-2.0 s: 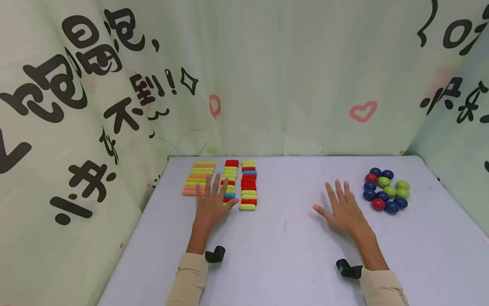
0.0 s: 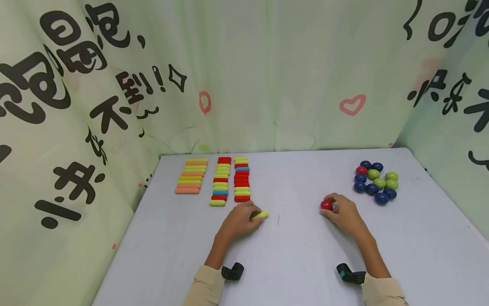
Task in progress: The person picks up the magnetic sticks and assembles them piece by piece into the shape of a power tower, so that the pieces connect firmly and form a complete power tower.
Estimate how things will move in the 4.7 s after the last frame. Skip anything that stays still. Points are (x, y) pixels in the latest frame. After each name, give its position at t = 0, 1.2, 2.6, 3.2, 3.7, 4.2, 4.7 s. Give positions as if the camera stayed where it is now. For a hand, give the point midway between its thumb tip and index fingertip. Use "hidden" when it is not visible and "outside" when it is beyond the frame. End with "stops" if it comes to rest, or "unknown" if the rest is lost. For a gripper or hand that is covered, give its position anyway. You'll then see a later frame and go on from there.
red magnetic ball: (326, 205) (283, 208) (286, 204) (281, 206) (275, 214) (272, 215) (267, 211)
yellow-green magnetic stick: (261, 216) (272, 218) (287, 219) (290, 221) (288, 223) (286, 222) (283, 215)
red magnetic stick: (242, 199) (242, 199) (269, 209) (272, 212) (267, 230) (267, 233) (269, 228)
left hand: (268, 215) (274, 211) (274, 209) (279, 212) (282, 211) (280, 214) (278, 208)
right hand: (328, 204) (286, 207) (292, 201) (288, 205) (284, 210) (339, 180) (358, 181)

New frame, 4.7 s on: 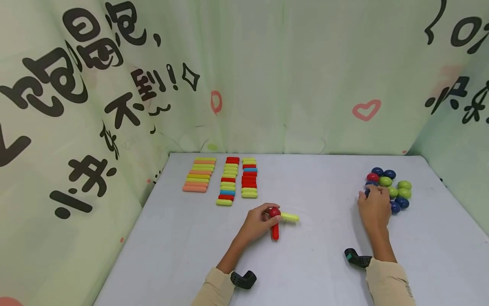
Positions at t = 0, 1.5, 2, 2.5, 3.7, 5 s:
red magnetic ball: (274, 213) (271, 210) (271, 217) (271, 215) (272, 221) (295, 236)
yellow-green magnetic stick: (290, 218) (284, 207) (284, 213) (284, 213) (280, 208) (282, 225)
red magnetic stick: (275, 231) (278, 226) (281, 231) (281, 231) (285, 224) (300, 223)
dark blue magnetic ball: (368, 193) (299, 203) (296, 208) (297, 208) (286, 201) (272, 216)
dark blue magnetic ball: (395, 207) (395, 207) (395, 207) hidden (307, 226) (305, 210)
left hand: (285, 211) (282, 207) (284, 214) (289, 229) (290, 223) (236, 200)
right hand: (369, 188) (302, 201) (307, 201) (386, 195) (309, 225) (308, 214)

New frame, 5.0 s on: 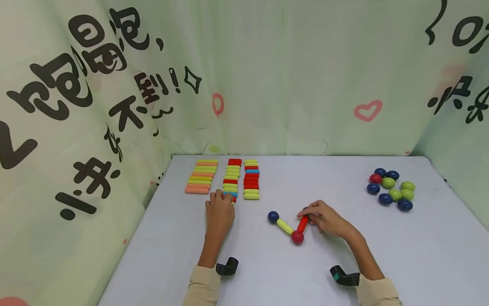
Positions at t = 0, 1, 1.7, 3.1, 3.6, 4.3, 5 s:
red magnetic ball: (297, 237) (293, 240) (296, 245) (288, 237) (288, 234) (286, 234) (282, 234)
yellow-green magnetic stick: (284, 226) (279, 233) (281, 238) (279, 224) (281, 221) stops
red magnetic stick: (303, 224) (294, 225) (295, 230) (294, 224) (295, 222) (294, 224) (292, 226)
dark blue magnetic ball: (274, 218) (264, 227) (268, 234) (271, 212) (273, 209) stops
dark blue magnetic ball: (307, 211) (295, 211) (292, 214) (299, 211) (302, 209) (302, 212) (302, 216)
yellow-green magnetic stick: hidden (259, 207) (276, 219) (285, 212) stops
red magnetic stick: (233, 200) (233, 200) (233, 200) (231, 200) (231, 203) (270, 198) (276, 196)
left hand: (238, 201) (265, 203) (284, 217) (236, 199) (237, 203) (278, 198) (282, 196)
right hand: (310, 215) (299, 209) (295, 212) (301, 208) (302, 207) (303, 211) (302, 216)

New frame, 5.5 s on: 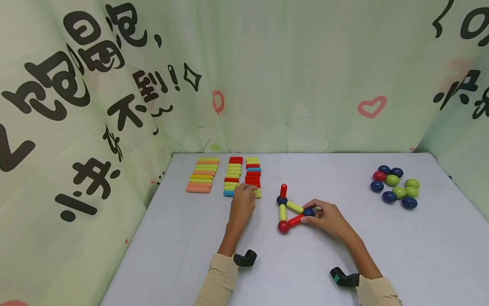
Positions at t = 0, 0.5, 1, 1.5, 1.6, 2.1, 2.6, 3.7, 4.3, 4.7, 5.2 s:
red magnetic ball: (283, 227) (282, 217) (282, 217) (282, 217) (282, 217) (280, 217) (281, 204) (278, 192) stops
yellow-green magnetic stick: (283, 212) (285, 204) (285, 205) (286, 201) (286, 200) (287, 201) (292, 196) stops
red magnetic stick: (296, 220) (296, 214) (295, 214) (295, 214) (295, 214) (294, 215) (294, 207) (285, 204) (284, 204) (283, 200) (282, 199)
dark blue magnetic ball: (282, 201) (287, 193) (288, 193) (288, 193) (288, 193) (289, 194) (300, 189) (305, 194) stops
dark blue magnetic ball: (309, 213) (310, 210) (310, 210) (310, 210) (311, 210) (309, 213) (309, 213) (293, 216) stops
yellow-green magnetic stick: (295, 207) (298, 202) (298, 202) (299, 202) (298, 202) (297, 201) (303, 198) (300, 200) stops
red magnetic stick: (283, 190) (289, 183) (289, 183) (290, 183) (290, 183) (291, 184) (304, 180) (309, 187) stops
yellow-green magnetic stick: (257, 195) (259, 199) (279, 198) (283, 206) (283, 207) (281, 207) (282, 195) (279, 184) stops
yellow-green magnetic stick: (258, 190) (258, 190) (258, 190) (258, 190) (258, 190) (256, 191) (256, 197) (295, 206) stops
left hand: (265, 192) (267, 199) (287, 199) (289, 203) (285, 198) (264, 194) (262, 196) (301, 206) (299, 207) stops
right hand: (307, 212) (309, 209) (309, 208) (309, 208) (309, 208) (305, 212) (305, 210) (301, 212) (371, 188) (381, 193) (395, 199)

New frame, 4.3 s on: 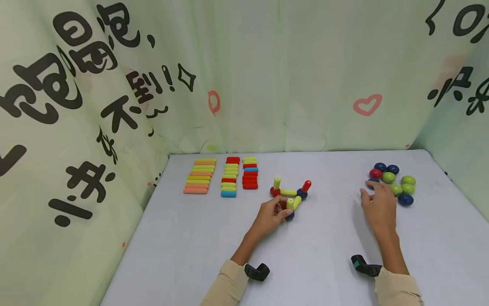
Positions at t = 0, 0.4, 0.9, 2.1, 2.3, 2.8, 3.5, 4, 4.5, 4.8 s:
red magnetic ball: (275, 192) (276, 192) (275, 192) (276, 196) (276, 196) (276, 195) (279, 213) (276, 213) stops
yellow-green magnetic stick: (288, 193) (288, 193) (288, 193) (290, 195) (290, 196) (290, 195) (292, 204) (285, 202) (283, 200) (281, 199)
red magnetic stick: (282, 203) (280, 199) (279, 198) (282, 203) (283, 204) (284, 206) (295, 217) (292, 214) (290, 212) (289, 210)
dark blue magnetic ball: (302, 194) (301, 194) (301, 194) (303, 196) (303, 195) (303, 195) (300, 197) (291, 193) (288, 191) (286, 190)
dark blue magnetic ball: (290, 216) (289, 217) (288, 214) (292, 217) (293, 218) (293, 218) (311, 223) (308, 216) (305, 213) (305, 211)
yellow-green magnetic stick: (296, 202) (296, 202) (297, 202) (299, 203) (300, 202) (300, 203) (305, 209) (298, 203) (296, 200) (295, 199)
red magnetic stick: (306, 186) (306, 186) (306, 186) (307, 189) (307, 189) (308, 190) (304, 189) (294, 184) (291, 182) (288, 182)
yellow-green magnetic stick: (277, 184) (277, 183) (277, 183) (277, 187) (278, 187) (278, 188) (282, 204) (278, 204) stops
yellow-green magnetic stick: (290, 205) (290, 206) (290, 206) (295, 209) (295, 209) (295, 209) (313, 214) (310, 207) (307, 204) (306, 202)
dark blue magnetic ball: (388, 196) (389, 197) (391, 199) (313, 181) (312, 181) (313, 181) (309, 179) (298, 175) (295, 172) (292, 171)
dark blue magnetic ball: (406, 200) (406, 200) (406, 200) (406, 200) (406, 200) (406, 200) (405, 200) (409, 205) (373, 186) (327, 185)
left hand: (296, 206) (297, 208) (297, 209) (300, 213) (294, 209) (283, 195) (291, 210) (289, 210) stops
right hand: (367, 185) (378, 190) (391, 196) (317, 179) (316, 179) (349, 177) (405, 193) (412, 199) (372, 183) (330, 183)

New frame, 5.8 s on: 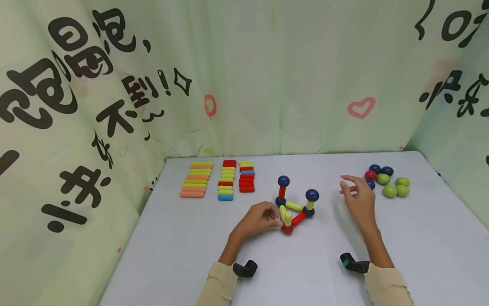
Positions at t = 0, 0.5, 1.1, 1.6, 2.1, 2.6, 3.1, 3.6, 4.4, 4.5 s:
red magnetic ball: (287, 229) (287, 228) (292, 231) (295, 235) (297, 225) (294, 221) (294, 222) (294, 221) (290, 224) (287, 226)
yellow-green magnetic stick: (283, 212) (283, 212) (284, 217) (288, 222) (289, 216) (287, 214) (286, 212) (283, 209) (279, 211) (277, 212)
red magnetic stick: (298, 219) (298, 219) (300, 221) (303, 222) (301, 208) (301, 207) (301, 205) (300, 208) (296, 211) (293, 213)
dark blue magnetic ball: (280, 202) (280, 203) (279, 207) (278, 209) (276, 204) (275, 201) (275, 200) (275, 200) (272, 202) (270, 203)
dark blue magnetic ball: (309, 212) (309, 212) (309, 212) (308, 212) (303, 200) (303, 199) (302, 199) (302, 198) (298, 200) (296, 203)
yellow-green magnetic stick: (294, 207) (294, 207) (294, 209) (294, 210) (290, 202) (285, 199) (285, 199) (285, 199) (282, 200) (280, 201)
red magnetic stick: (282, 193) (282, 192) (280, 197) (280, 200) (276, 195) (275, 191) (275, 190) (275, 191) (273, 192) (270, 194)
yellow-green magnetic stick: (287, 218) (287, 219) (292, 223) (296, 225) (297, 215) (294, 213) (293, 214) (293, 213) (289, 216) (286, 218)
yellow-green magnetic stick: (310, 205) (310, 205) (310, 205) (310, 205) (304, 193) (303, 193) (303, 192) (303, 191) (301, 194) (298, 196)
dark blue magnetic ball: (283, 181) (283, 181) (282, 186) (281, 188) (275, 183) (275, 179) (275, 179) (275, 179) (273, 181) (270, 182)
dark blue magnetic ball: (312, 196) (312, 196) (312, 196) (312, 196) (305, 183) (305, 181) (305, 182) (304, 182) (302, 185) (299, 187)
dark blue magnetic ball: (371, 184) (367, 185) (366, 187) (358, 191) (335, 196) (297, 201) (293, 202) (293, 203) (288, 205) (286, 207)
light blue magnetic stick: (225, 197) (225, 197) (225, 197) (225, 197) (225, 197) (225, 197) (225, 197) (230, 198) (242, 190) (245, 187)
left hand: (287, 219) (291, 210) (291, 212) (302, 224) (302, 218) (299, 214) (296, 214) (238, 194) (249, 193) (253, 189)
right hand: (345, 179) (365, 186) (367, 186) (361, 188) (334, 195) (300, 201) (300, 200) (318, 182) (305, 198) (303, 199)

